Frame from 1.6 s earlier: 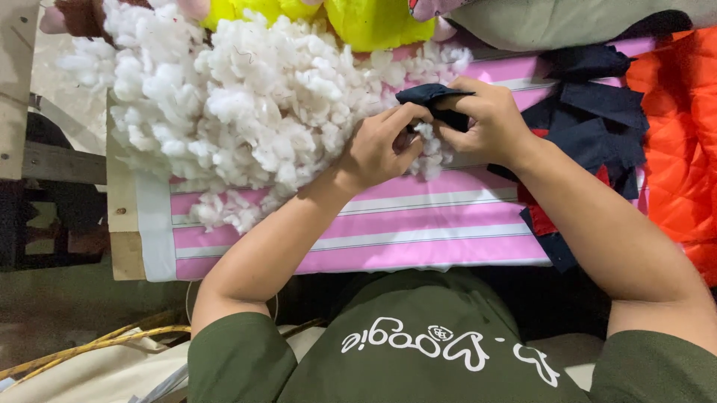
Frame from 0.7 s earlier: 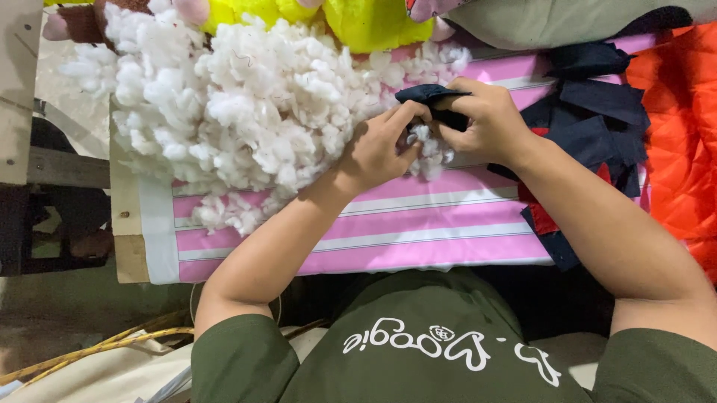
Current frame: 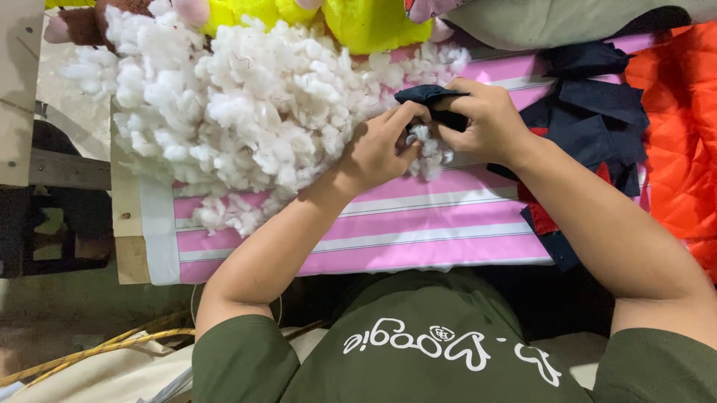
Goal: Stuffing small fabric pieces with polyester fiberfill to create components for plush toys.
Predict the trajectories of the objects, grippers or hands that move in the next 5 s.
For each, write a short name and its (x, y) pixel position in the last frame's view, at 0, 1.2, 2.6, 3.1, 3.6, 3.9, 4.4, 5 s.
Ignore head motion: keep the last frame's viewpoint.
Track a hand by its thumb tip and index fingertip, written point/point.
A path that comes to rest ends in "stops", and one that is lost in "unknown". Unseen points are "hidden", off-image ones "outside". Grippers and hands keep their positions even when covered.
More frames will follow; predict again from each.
navy fabric pouch: (434, 102) (434, 102) (434, 102) (433, 104) (437, 102) (430, 96) (453, 76) (486, 49)
left hand: (419, 140)/(427, 116) (417, 139)/(427, 118) (416, 139)/(427, 118) (416, 142)/(427, 123) (420, 136)/(430, 121) (412, 135)/(421, 114) (439, 143)/(427, 126) (418, 130)/(432, 122)
right hand: (435, 116)/(432, 111) (435, 118)/(433, 112) (429, 121)/(436, 114) (437, 123)/(432, 110) (443, 124)/(440, 116) (435, 114)/(435, 112) (444, 87)/(458, 85) (488, 80)/(482, 42)

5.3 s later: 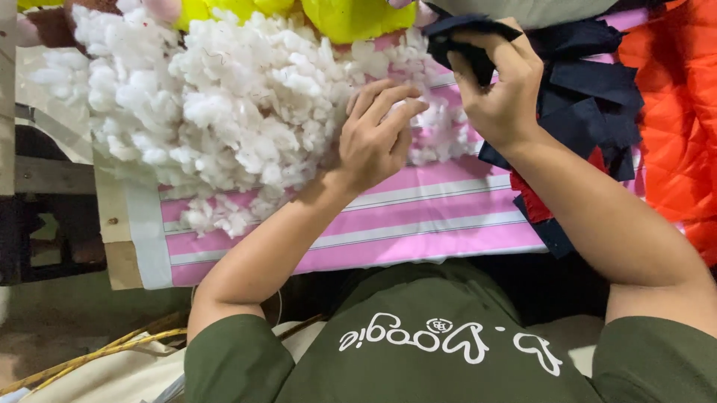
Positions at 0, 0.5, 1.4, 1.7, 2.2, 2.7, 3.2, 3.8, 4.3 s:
navy fabric pouch: (468, 43) (480, 23) (511, 13) (491, 21) (475, 39) (468, 65) (454, 70) (444, 52) (416, 57)
white fiberfill tuft: (439, 123) (439, 123) (440, 102) (440, 96) (439, 64) (438, 55) (437, 46) hidden hidden
left hand: (402, 114)/(422, 108) (444, 132)/(452, 128) (467, 117)/(464, 114) (456, 87)/(437, 89) (446, 58)/(456, 46) (450, 65)/(483, 42) (444, 44)/(451, 26) (453, 107)/(427, 80) (413, 88)/(411, 67)
right hand: (457, 49)/(456, 39) (478, 37)/(476, 32) (503, 25)/(516, 3) (482, 44)/(501, 20) (458, 60)/(463, 28) (443, 82)/(459, 73) (434, 90)/(436, 44) (443, 83)/(448, 16) (452, 104)/(446, 4)

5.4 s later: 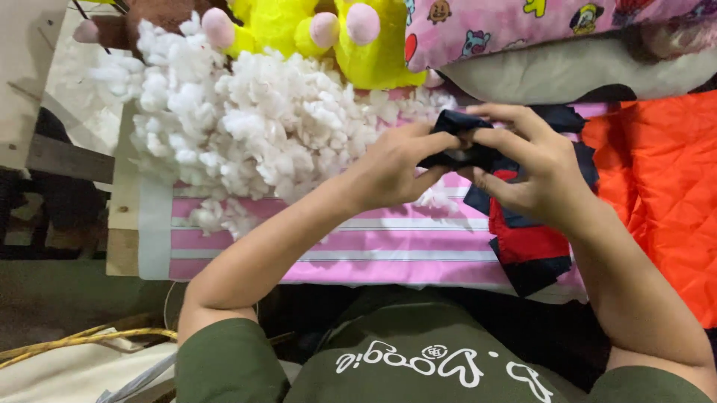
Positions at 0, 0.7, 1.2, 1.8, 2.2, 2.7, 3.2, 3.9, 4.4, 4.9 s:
navy fabric pouch: (459, 140) (438, 139) (434, 140) (401, 109) (385, 112) (379, 117) (387, 119) (395, 128) (389, 124) (382, 120)
white fiberfill tuft: hidden hidden hidden hidden (404, 158) (400, 146) (392, 123) hidden hidden hidden
left hand: (447, 164)/(459, 148) (429, 165)/(441, 133) (421, 166)/(439, 129) (400, 134)/(406, 111) (390, 127)/(392, 117) (384, 129)/(383, 114) (394, 140)/(392, 113) (394, 146)/(400, 126) (388, 143)/(394, 117) (387, 135)/(391, 115)
right hand: (472, 163)/(471, 137) (427, 171)/(427, 157) (433, 168)/(435, 163) (481, 172)/(483, 131) (412, 166)/(408, 162) (407, 143)/(405, 136) (407, 132)/(399, 126) (406, 158)/(411, 144) (405, 158)/(394, 142) (447, 125)/(452, 117)

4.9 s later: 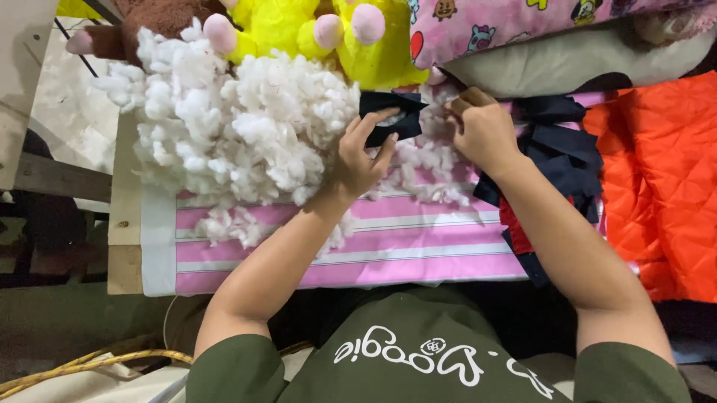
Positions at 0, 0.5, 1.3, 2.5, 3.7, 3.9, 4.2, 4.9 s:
navy fabric pouch: (390, 116) (397, 120) (395, 118) (396, 121) (395, 120) (393, 119) (404, 127) (405, 126)
white fiberfill tuft: (444, 103) (450, 105) (420, 123) hidden hidden hidden hidden hidden
left hand: (395, 131)/(399, 111) (401, 134)/(401, 116) (401, 137)/(400, 107) (400, 138)/(408, 114) (402, 139)/(405, 121) (403, 140)/(404, 110) (408, 147)/(416, 117) (409, 147)/(417, 111)
right hand: (449, 120)/(454, 112) (465, 103)/(462, 108) (422, 128)/(423, 131) (418, 118)/(415, 123) (408, 138)/(407, 118) (414, 137)/(405, 128) (413, 148)/(407, 140) (414, 151)/(394, 141)

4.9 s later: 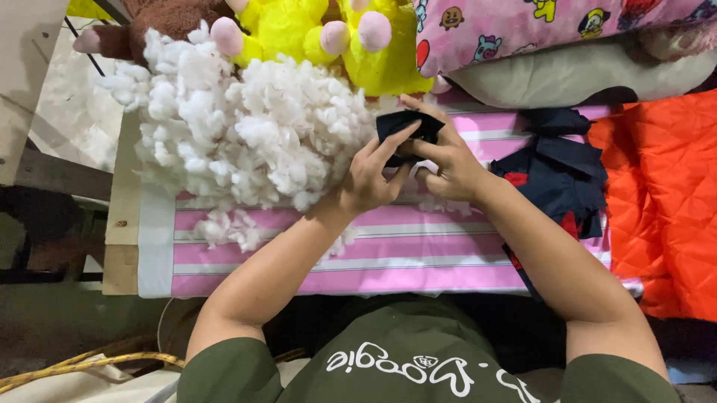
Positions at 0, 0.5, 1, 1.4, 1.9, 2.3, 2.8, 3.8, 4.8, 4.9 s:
navy fabric pouch: (408, 134) (413, 138) (404, 129) (386, 120) (376, 117) (378, 117) (392, 123) (405, 130) (411, 142) (411, 138)
left hand: (411, 155)/(420, 120) (417, 158)/(430, 127) (410, 149)/(419, 116) (396, 136)/(395, 104) (388, 132)/(379, 97) (389, 132)/(381, 97) (401, 142)/(401, 104) (404, 147)/(423, 119) (404, 140)/(391, 96) (402, 138)/(408, 123)
right hand: (416, 160)/(396, 149) (419, 160)/(395, 157) (422, 145)/(421, 129) (426, 146)/(434, 131) (407, 159)/(406, 149) (428, 124)/(427, 115) (446, 108)/(442, 104) (419, 152)/(415, 147) (430, 138)/(427, 121) (440, 137)/(424, 115)

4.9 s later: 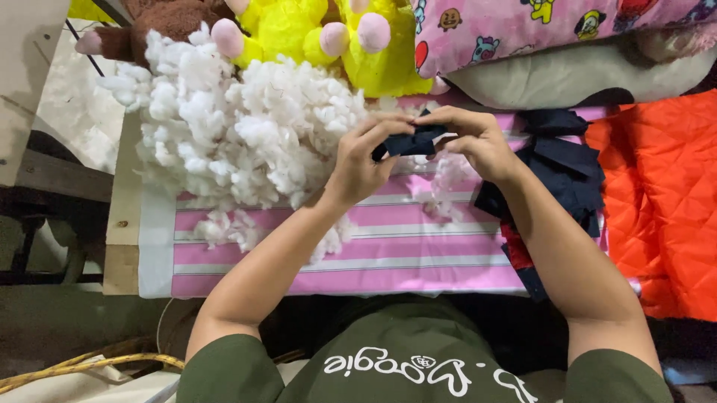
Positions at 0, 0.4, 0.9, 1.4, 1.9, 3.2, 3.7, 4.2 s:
navy fabric pouch: (410, 140) (423, 128) (390, 173) (436, 137) (587, 116) (605, 116) stops
navy fabric pouch: hidden hidden hidden hidden hidden (589, 146) (486, 132) (435, 117)
left hand: (401, 139)/(408, 124) (399, 153)/(425, 110) (414, 5)/(414, 0) (459, 88)/(450, 82) (594, 84)/(573, 86) (573, 140)/(569, 139) (469, 152)/(488, 122) (429, 144)/(419, 147)
right hand: (439, 139)/(424, 117) (433, 135)/(434, 111) (405, 181)/(398, 160) (436, 149)/(435, 130) (601, 117)/(578, 135) (680, 178)/(695, 158) (485, 153)/(501, 76) (450, 120)/(436, 106)

